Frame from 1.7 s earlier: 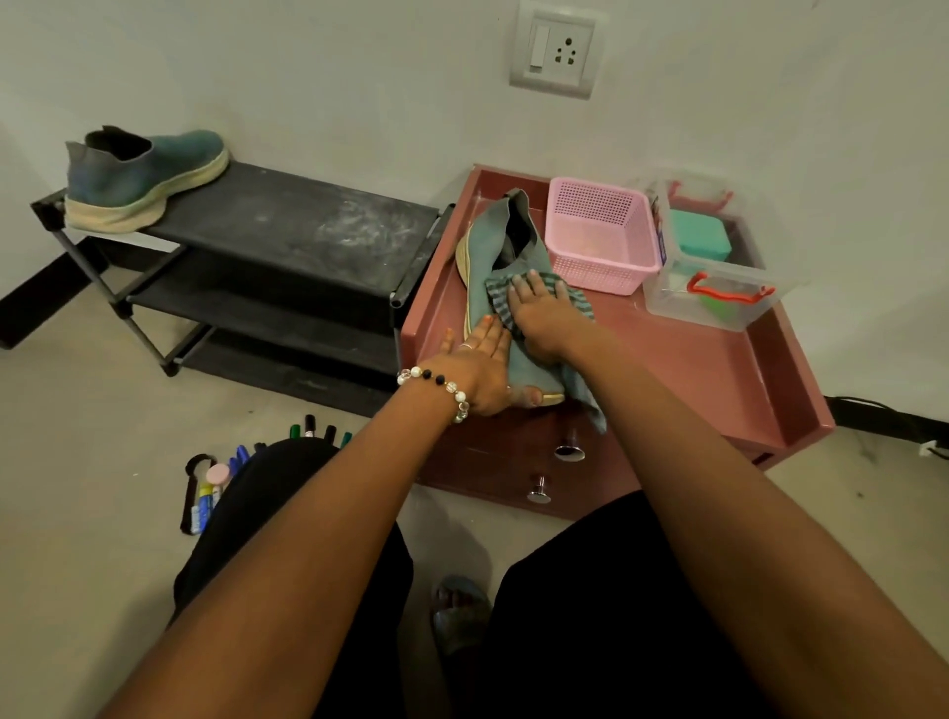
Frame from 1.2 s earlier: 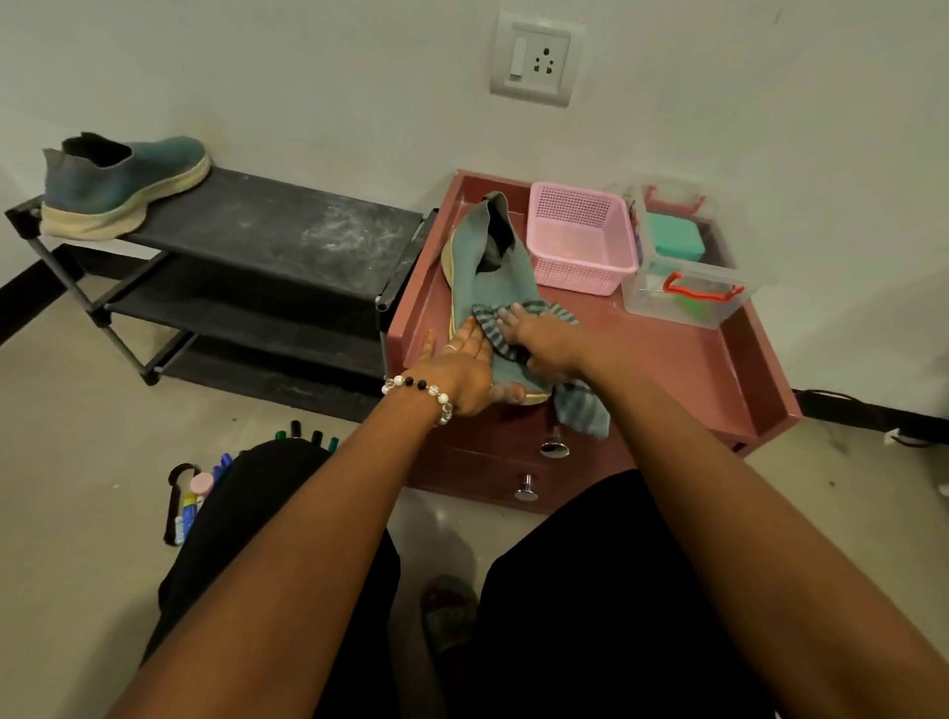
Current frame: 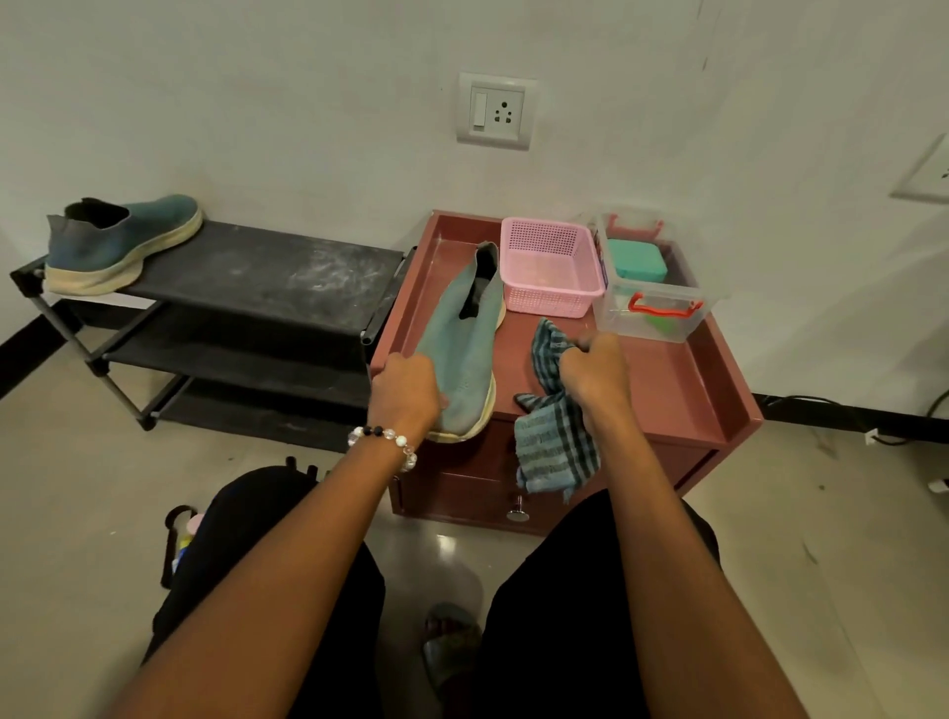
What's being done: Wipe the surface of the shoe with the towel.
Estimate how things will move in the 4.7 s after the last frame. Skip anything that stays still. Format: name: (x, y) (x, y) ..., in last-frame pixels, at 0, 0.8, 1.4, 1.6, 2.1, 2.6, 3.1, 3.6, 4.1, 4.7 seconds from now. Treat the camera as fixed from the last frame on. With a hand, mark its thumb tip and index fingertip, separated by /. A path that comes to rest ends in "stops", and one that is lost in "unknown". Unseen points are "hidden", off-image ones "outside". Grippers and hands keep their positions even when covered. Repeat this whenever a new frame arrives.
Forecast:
teal slip-on shoe: (463, 344) (456, 356) (525, 353) (524, 348) (534, 340) (531, 336) (529, 338) (520, 340) (518, 350) (518, 350)
blue striped towel: (553, 414) (596, 391) (610, 396) (581, 373) (549, 388) (528, 377) (513, 387) (568, 379) (589, 382) (595, 377)
left hand: (444, 396)/(421, 383) (470, 431)/(460, 382) (472, 411)/(506, 362) (483, 385)/(476, 346) (469, 382)/(461, 324) (458, 408)/(453, 341) (447, 399)/(447, 327) (445, 418)/(450, 328) (451, 410)/(449, 327) (451, 408)/(447, 323)
right hand: (574, 364)/(562, 368) (631, 347)/(610, 335) (647, 346)/(625, 335) (613, 329)/(591, 299) (514, 375)/(503, 354) (497, 394)/(460, 346) (473, 392)/(455, 364) (516, 374)/(509, 343) (545, 366)/(542, 335) (555, 367)/(547, 332)

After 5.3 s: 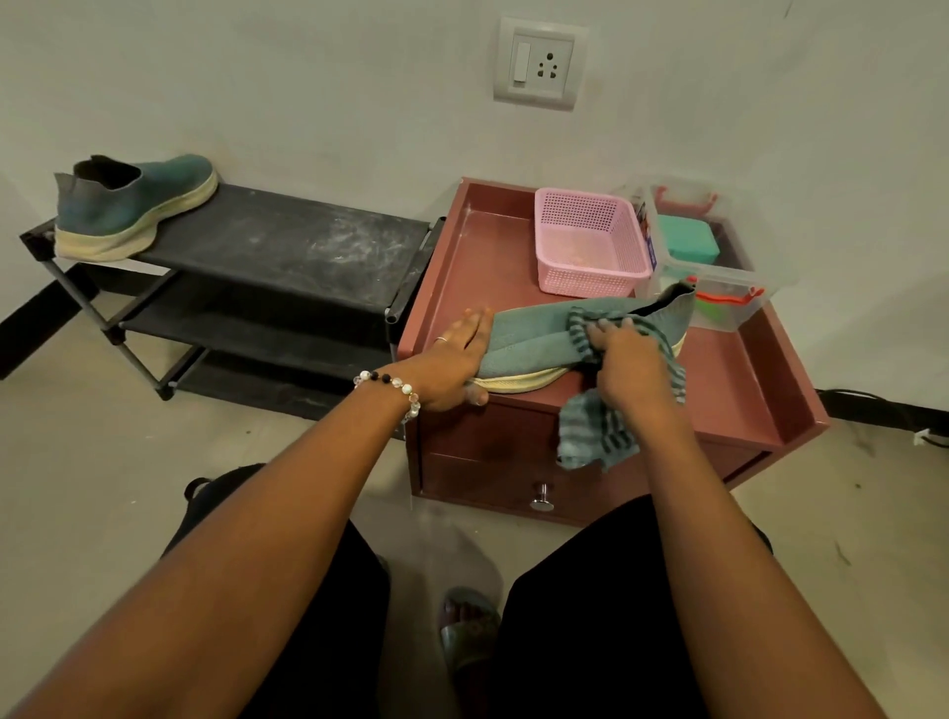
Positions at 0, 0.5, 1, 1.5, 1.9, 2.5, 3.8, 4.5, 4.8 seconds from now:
teal slip-on shoe: (562, 340) (568, 332) (565, 328) (565, 328) (574, 328) (713, 318) (713, 318) (592, 338) (604, 338)
blue striped towel: (617, 383) (532, 399) (606, 378) (570, 396) (571, 387) (572, 350) (560, 352) (656, 365) (658, 356)
left hand: (488, 398)/(482, 309) (482, 401)/(476, 293) (486, 403)/(476, 292) (482, 395)/(483, 306) (488, 395)/(486, 309) (565, 318)/(562, 331) (565, 266)/(577, 292) (484, 393)/(504, 335) (495, 337)/(519, 317)
right hand: (614, 357)/(589, 318) (538, 391)/(489, 338) (553, 369)/(532, 339) (571, 367)/(541, 325) (534, 384)/(504, 344) (619, 271)/(595, 267) (543, 348)/(568, 301) (654, 323)/(691, 326) (658, 316)/(694, 316)

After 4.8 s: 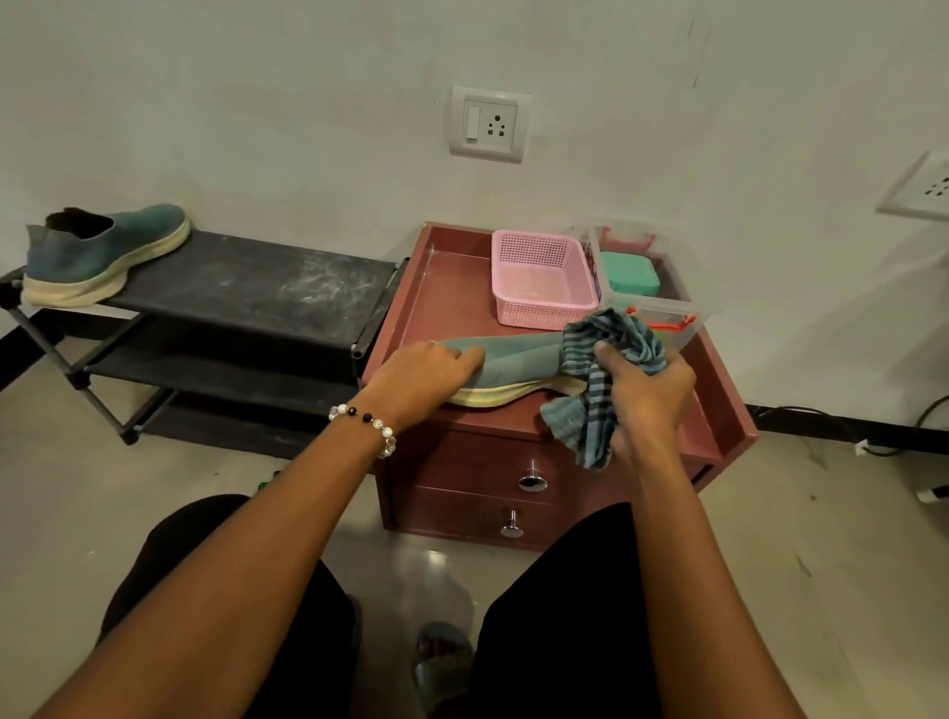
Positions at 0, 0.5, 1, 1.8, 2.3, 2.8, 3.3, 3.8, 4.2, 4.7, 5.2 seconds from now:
teal slip-on shoe: (534, 363) (525, 361) (528, 350) (522, 344) (528, 345) (523, 340) (517, 340) (523, 340) stops
blue striped towel: (598, 379) (587, 386) (583, 352) (528, 361) (487, 381) (519, 373) (551, 361) (471, 371) (560, 359) (634, 347) (551, 343)
left hand: (452, 367)/(474, 348) (417, 438)/(460, 381) (441, 370)/(460, 308) (438, 374)/(446, 293) (429, 375)/(443, 285) (445, 365)/(456, 286) (448, 366)/(449, 274) (443, 367)/(468, 329) (444, 357)/(472, 324) (444, 357)/(468, 308) (442, 354)/(465, 298)
right hand: (595, 343)/(626, 342) (578, 353)/(602, 350) (568, 332)/(603, 330) (539, 387)/(528, 327) (505, 404)/(463, 343) (516, 401)/(523, 334) (553, 392)/(562, 321) (488, 407)/(467, 323) (568, 382)/(566, 318) (635, 362)/(680, 312) (543, 378)/(541, 310)

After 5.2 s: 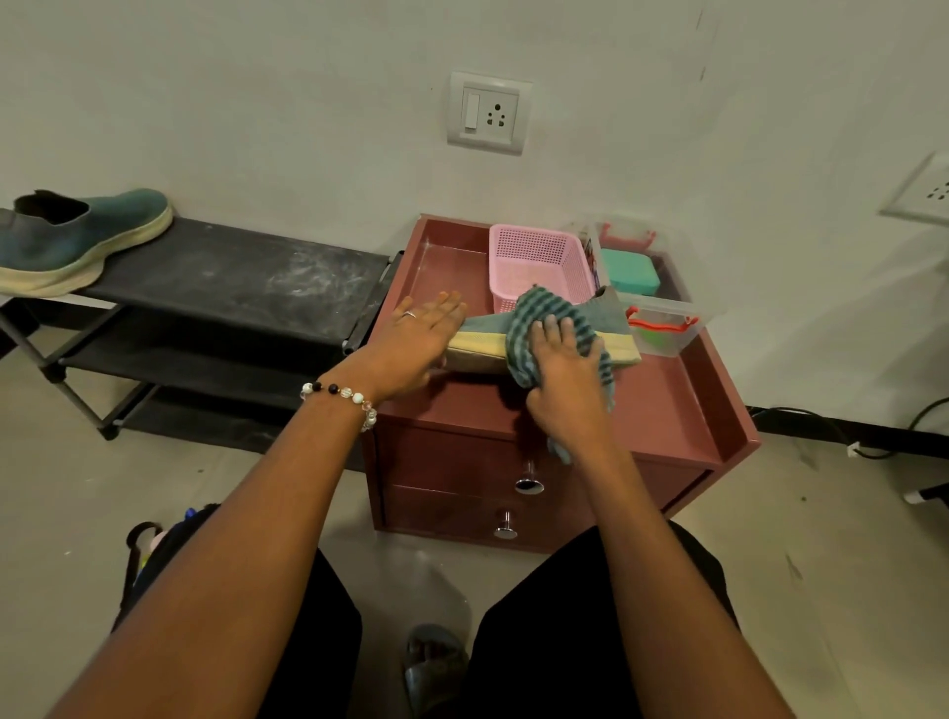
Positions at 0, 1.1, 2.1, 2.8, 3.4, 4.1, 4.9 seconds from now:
teal slip-on shoe: (528, 338) (533, 338) (534, 345) (520, 382) stops
blue striped towel: (552, 344) (607, 381) (610, 386) (541, 402) (579, 393) (505, 417) (564, 398)
left hand: (437, 353)/(463, 295) (444, 348)/(466, 280) (467, 370)/(469, 304) (442, 421)/(468, 369) (463, 415)/(467, 367) (453, 411)/(463, 377) (454, 413)/(462, 386)
right hand: (543, 380)/(541, 309) (621, 370)/(625, 357) (644, 364)/(632, 350) (500, 438)/(505, 374) (532, 407)/(544, 387) (516, 429)/(495, 394) (516, 408)/(518, 401)

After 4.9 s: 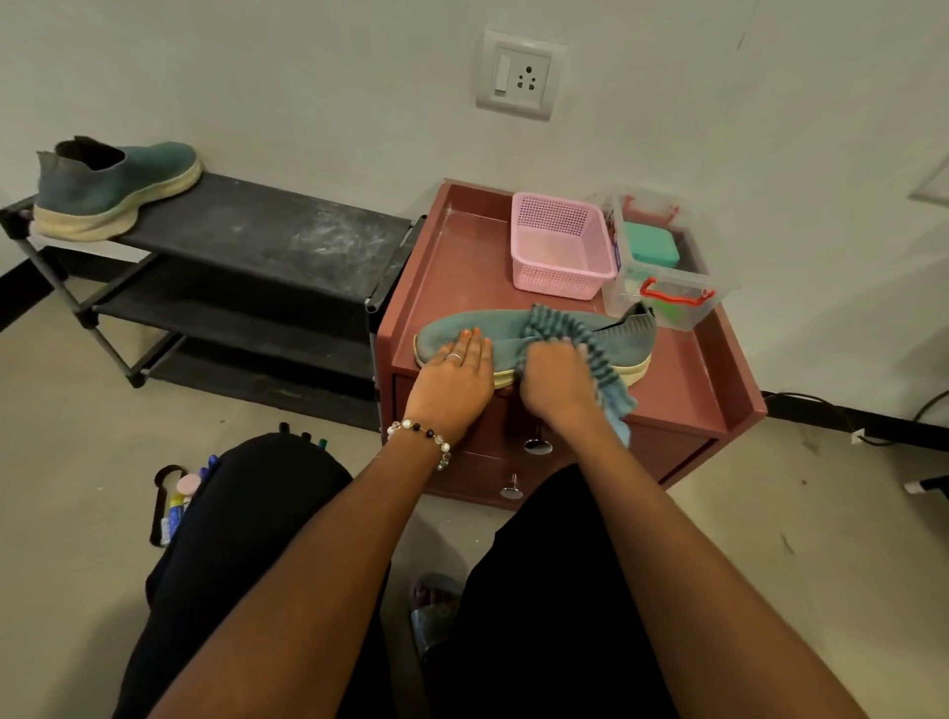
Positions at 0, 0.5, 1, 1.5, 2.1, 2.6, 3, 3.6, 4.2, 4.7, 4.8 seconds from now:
teal slip-on shoe: (531, 342) (531, 342) (532, 343) (537, 343) (540, 341) (536, 343) (539, 342) stops
blue striped towel: (578, 360) (583, 362) (595, 353) (537, 355) (517, 373) (604, 365) (544, 369) (524, 372) (673, 378) (629, 360) (645, 374)
left hand: (473, 369)/(480, 345) (466, 380)/(467, 367) (437, 360)/(453, 309) (441, 357)/(447, 318) (450, 369)/(442, 346) (446, 359)/(446, 315) (442, 367)/(442, 333) (449, 361)/(452, 315) (517, 376)/(536, 321) (510, 367)/(532, 324) (511, 364)/(531, 324)
right hand: (532, 367)/(534, 362) (538, 365)/(536, 354) (557, 377)/(572, 348) (547, 378)/(531, 341) (523, 389)/(485, 346) (555, 379)/(576, 348) (559, 380)/(535, 359) (509, 391)/(493, 376) (646, 366)/(667, 336) (610, 368)/(605, 360) (601, 371)/(605, 357)

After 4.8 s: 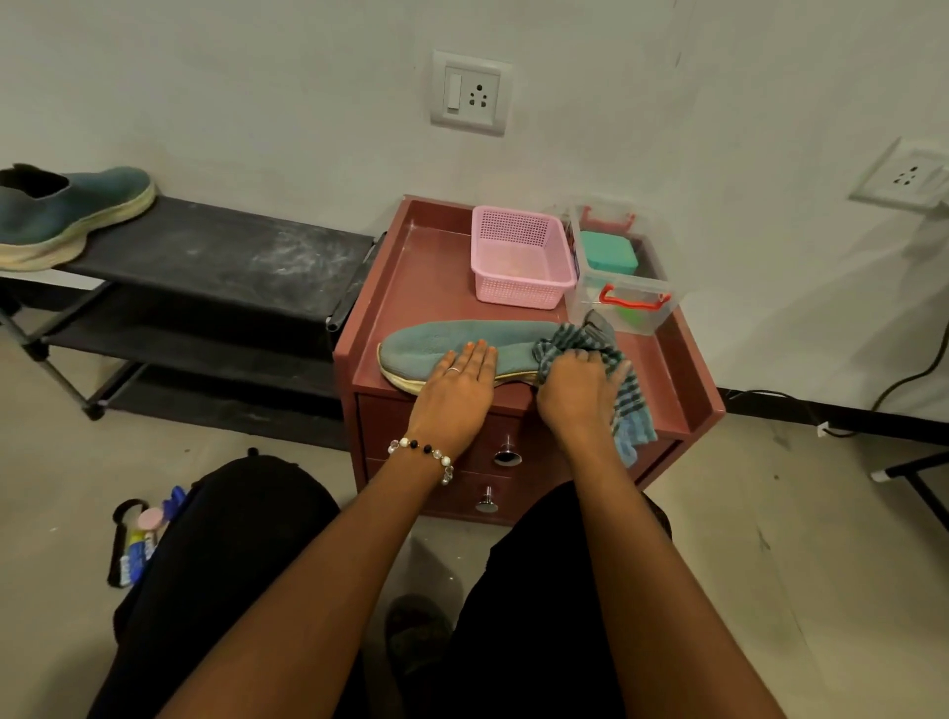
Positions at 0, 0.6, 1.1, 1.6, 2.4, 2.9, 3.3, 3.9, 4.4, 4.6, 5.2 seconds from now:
teal slip-on shoe: (504, 351) (504, 352) (501, 351) (502, 350) (504, 352) (502, 350) (503, 352) (505, 350) (503, 347) (495, 345) (486, 344)
blue striped towel: (605, 379) (605, 356) (535, 390) (602, 387) (671, 365) (556, 400) (666, 355) (565, 377) (645, 355) (638, 388) (600, 397)
left hand: (473, 376)/(491, 335) (475, 381)/(480, 355) (483, 381)/(489, 341) (485, 380)/(488, 336) (483, 382)/(489, 335) (483, 380)/(488, 333) (483, 380)/(488, 334) (481, 378)/(492, 331) (475, 370)/(486, 365) (448, 353)/(459, 350) (476, 376)/(507, 317)
right hand: (562, 379)/(566, 364) (609, 360)/(607, 343) (550, 369)/(520, 359) (557, 375)/(571, 360) (637, 348)/(639, 324) (554, 340)/(552, 350) (642, 343)/(642, 316) (583, 344)/(562, 330) (681, 355)/(689, 316) (673, 364)/(666, 347) (631, 378)/(619, 350)

